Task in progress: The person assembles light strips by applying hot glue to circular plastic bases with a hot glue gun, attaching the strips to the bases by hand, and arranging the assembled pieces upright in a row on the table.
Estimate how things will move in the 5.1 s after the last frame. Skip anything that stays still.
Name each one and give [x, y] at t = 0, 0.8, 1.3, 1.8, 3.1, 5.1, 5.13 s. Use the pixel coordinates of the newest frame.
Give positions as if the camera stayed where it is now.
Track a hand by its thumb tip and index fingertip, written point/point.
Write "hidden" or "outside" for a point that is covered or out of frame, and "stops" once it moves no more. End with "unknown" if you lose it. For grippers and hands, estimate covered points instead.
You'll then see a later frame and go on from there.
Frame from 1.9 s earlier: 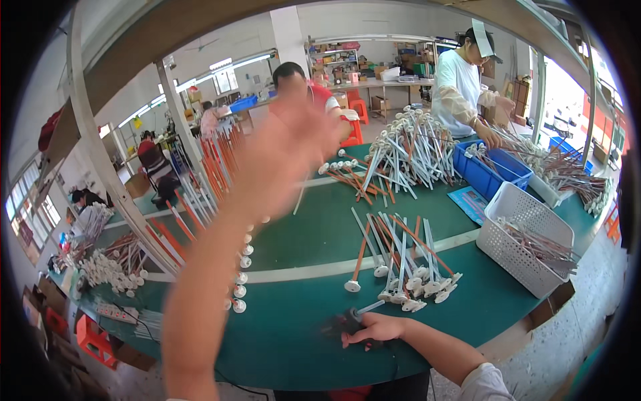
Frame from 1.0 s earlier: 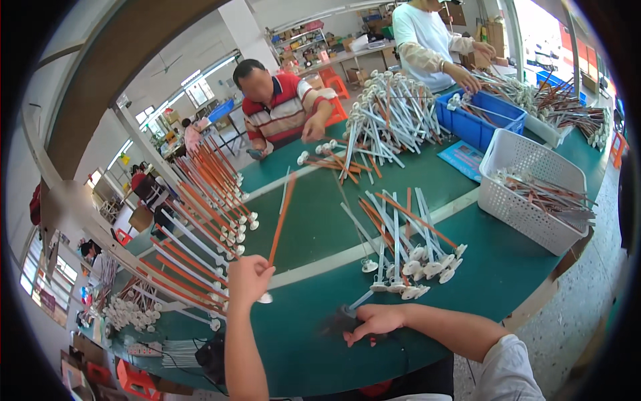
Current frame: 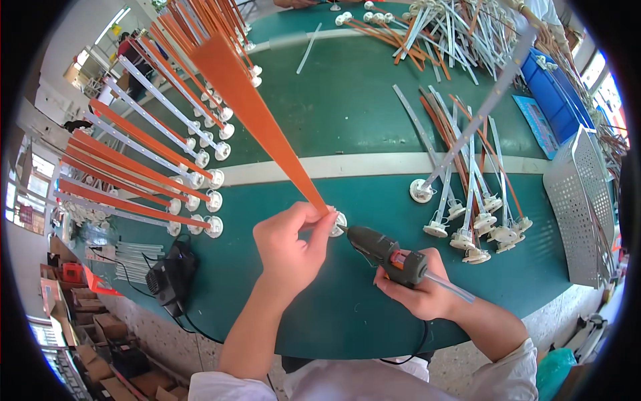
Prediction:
orange-backed LED strip with round base: [277, 145] [297, 146] [306, 146] [300, 145] [305, 160] [305, 192] [307, 192]

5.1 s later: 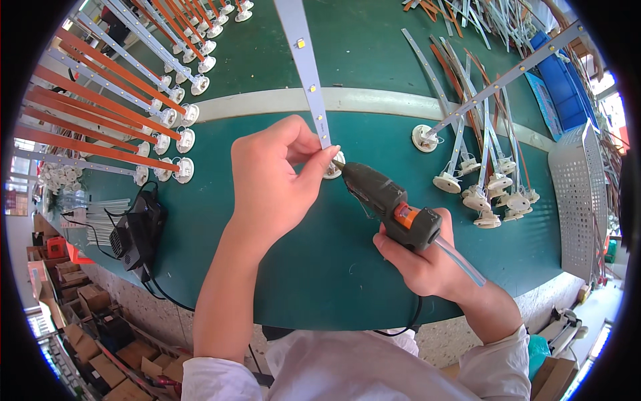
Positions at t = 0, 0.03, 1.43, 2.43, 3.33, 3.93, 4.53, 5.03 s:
dark hot glue gun: [393, 208] [395, 208] [393, 194] [383, 199] [372, 193] [369, 199] [380, 198] [375, 233]
orange-backed LED strip with round base: [311, 86] [314, 86] [240, 60] outside stops
orange-backed LED strip with round base: [496, 86] [496, 86] [496, 86] [496, 86] [496, 86] [490, 78] [184, 81] [186, 101]
left hand: [336, 148]/[316, 154] [337, 148]/[317, 154] [325, 145]/[312, 148] [236, 19]/[230, 19] [270, 57]/[264, 59] [449, 123]/[445, 116] [295, 142]/[294, 128] [314, 169]/[310, 166]
right hand: [385, 243]/[396, 242] [386, 243]/[397, 242] [389, 240]/[377, 208] [384, 245]/[377, 234] [370, 233]/[362, 210] [372, 238]/[363, 216] [379, 239]/[379, 225] [378, 262]/[385, 248]

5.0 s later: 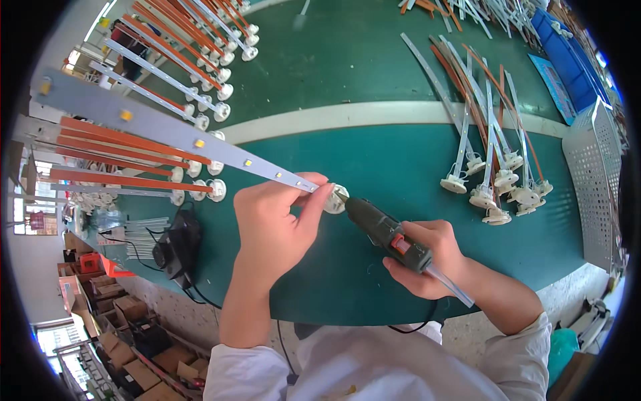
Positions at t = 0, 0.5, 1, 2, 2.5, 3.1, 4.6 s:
dark hot glue gun: [389, 235] [383, 245] [383, 246] [385, 245] [384, 242] [396, 223] [397, 226]
orange-backed LED strip with round base: [210, 148] [254, 164] [253, 160] [258, 152] [256, 174] [239, 124] hidden
left hand: [328, 183]/[324, 181] [329, 186]/[324, 184] [331, 184]/[324, 186] [331, 182]/[327, 181] [332, 188]/[332, 180] [323, 175]/[320, 162] unknown
right hand: [393, 261]/[398, 248] [393, 267]/[405, 257] [392, 269]/[410, 261] [395, 266]/[413, 260] [394, 266]/[412, 259] stops

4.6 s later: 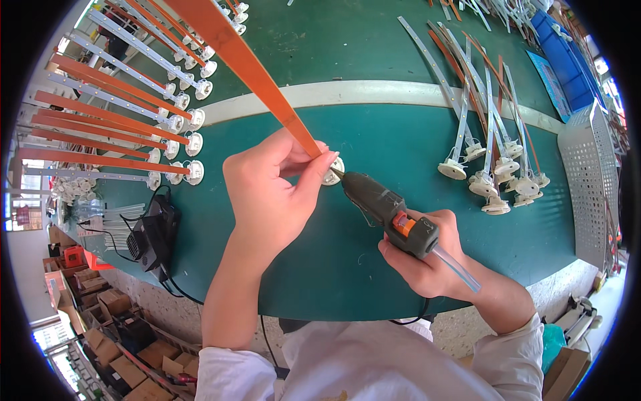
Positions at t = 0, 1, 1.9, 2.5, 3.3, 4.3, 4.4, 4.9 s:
dark hot glue gun: [391, 214] hidden [386, 225] [379, 226] [372, 238] [373, 237] [371, 242] [395, 197]
orange-backed LED strip with round base: hidden [255, 75] [229, 31] [184, 3] outside stops
orange-backed LED strip with round base: [439, 76] [439, 76] [439, 76] [439, 76] [439, 76] [368, 114] [307, 67] [217, 71]

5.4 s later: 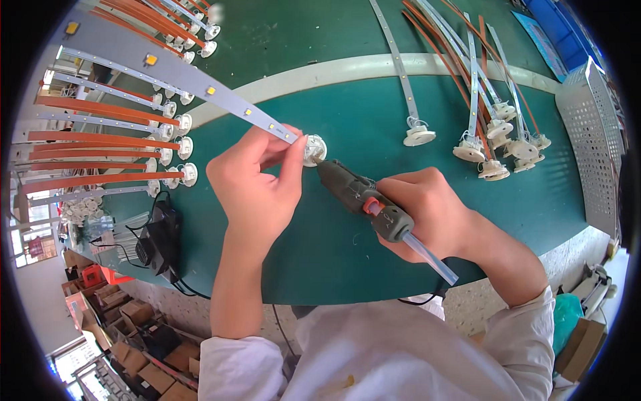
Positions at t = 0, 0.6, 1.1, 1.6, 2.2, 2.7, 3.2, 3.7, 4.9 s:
dark hot glue gun: [366, 199] [368, 192] [371, 190] [366, 194] [368, 189] [363, 191] [362, 194] [368, 186] [376, 188]
orange-backed LED strip with round base: [212, 92] [209, 85] [216, 77] [210, 78] [214, 76] [221, 73] [214, 70] [185, 112] [244, 84]
left hand: [303, 137]/[298, 130] [303, 137]/[298, 133] [304, 135]/[300, 131] [302, 136]/[298, 133] [305, 136]/[301, 128] [301, 139]/[306, 126] [301, 139]/[312, 122] [297, 148]/[306, 136] [312, 139]/[304, 134]
right hand: [384, 231]/[393, 209] [381, 221]/[399, 210] [385, 216]/[392, 205] [379, 219]/[394, 210] [383, 218]/[394, 208] [381, 220]/[393, 210] [386, 227]/[394, 211] [389, 218]/[392, 208] [387, 220]/[393, 209]

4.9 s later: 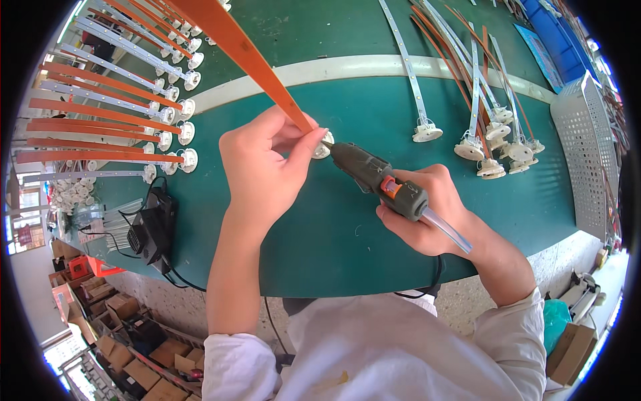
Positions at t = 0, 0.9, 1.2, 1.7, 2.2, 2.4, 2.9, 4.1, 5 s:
dark hot glue gun: [380, 180] [370, 190] [376, 187] [377, 185] [388, 171] [391, 160] [376, 164] [376, 170] [376, 183]
orange-backed LED strip with round base: [258, 68] [268, 66] [271, 62] [262, 54] [254, 50] [149, 92] [174, 14] stops
orange-backed LED strip with round base: [408, 62] [408, 62] [408, 62] [408, 62] [408, 62] [408, 62] [408, 62] [399, 60] [194, 84]
left hand: [321, 129]/[313, 122] [322, 128]/[314, 126] [324, 129]/[313, 125] [323, 127]/[313, 125] [315, 125]/[308, 121] [236, 83]/[234, 79] [213, 40]/[211, 42] [405, 80]/[390, 82] [298, 140]/[287, 138]
right hand: [389, 212]/[395, 202] [384, 215]/[398, 208] [386, 215]/[399, 205] [389, 215]/[397, 205] [394, 213]/[386, 199] [403, 204]/[373, 170] [383, 204]/[371, 188] [383, 208]/[374, 194] [378, 223]/[380, 212]

